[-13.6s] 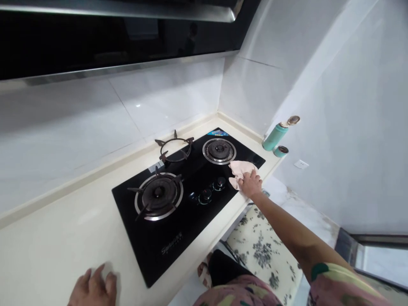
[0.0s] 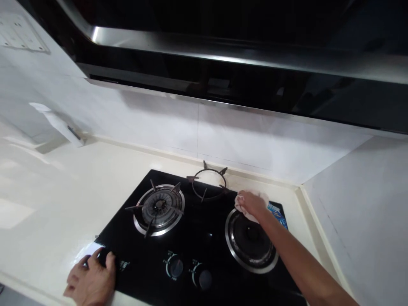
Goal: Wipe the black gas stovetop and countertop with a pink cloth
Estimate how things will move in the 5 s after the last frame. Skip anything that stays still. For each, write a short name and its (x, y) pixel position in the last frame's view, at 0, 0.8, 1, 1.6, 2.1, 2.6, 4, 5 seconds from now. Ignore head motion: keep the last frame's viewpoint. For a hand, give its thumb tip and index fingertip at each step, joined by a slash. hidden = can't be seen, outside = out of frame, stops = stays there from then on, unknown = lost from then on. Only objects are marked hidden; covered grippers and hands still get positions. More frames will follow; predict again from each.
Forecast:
pink cloth: hidden (282, 272) (263, 289) outside outside outside (255, 230) (242, 272)
left hand: (109, 249)/(101, 250) (115, 246)/(104, 236) (117, 247)/(106, 241) (116, 252)/(116, 245) (107, 261)/(111, 253) (108, 260)/(109, 252) (102, 266)/(106, 259) (107, 260)/(107, 254)

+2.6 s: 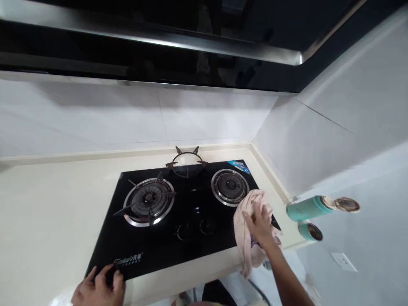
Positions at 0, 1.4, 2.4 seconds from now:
pink cloth: (251, 228) (232, 185) (232, 212)
left hand: (116, 269)/(110, 266) (111, 277)/(110, 272) (114, 270)/(109, 269)
right hand: (248, 212)/(256, 203) (222, 167)/(225, 164) (222, 219)/(222, 210)

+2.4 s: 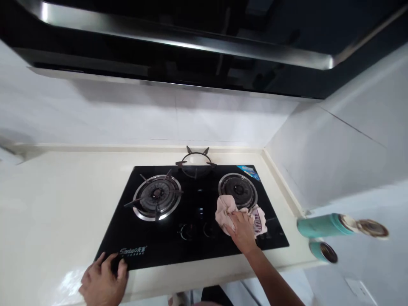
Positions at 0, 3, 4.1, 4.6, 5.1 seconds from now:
pink cloth: (237, 218) (271, 259) (218, 272) (242, 246) (245, 237)
right hand: (227, 223)/(227, 214) (278, 244)/(287, 240) (236, 255)/(228, 238) (250, 232)/(259, 222) (245, 225)/(251, 215)

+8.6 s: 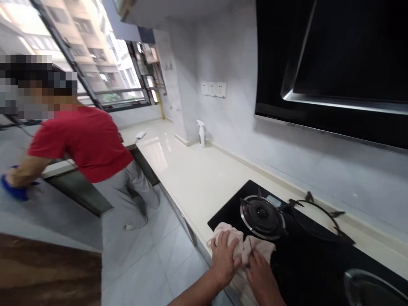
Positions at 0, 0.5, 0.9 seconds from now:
pink cloth: (241, 252) (241, 262) (230, 264)
left hand: (239, 259)/(239, 241) (234, 271)/(231, 250) (224, 268)/(217, 244)
right hand: (249, 269)/(244, 257) (249, 279)/(247, 262) (241, 286)/(235, 269)

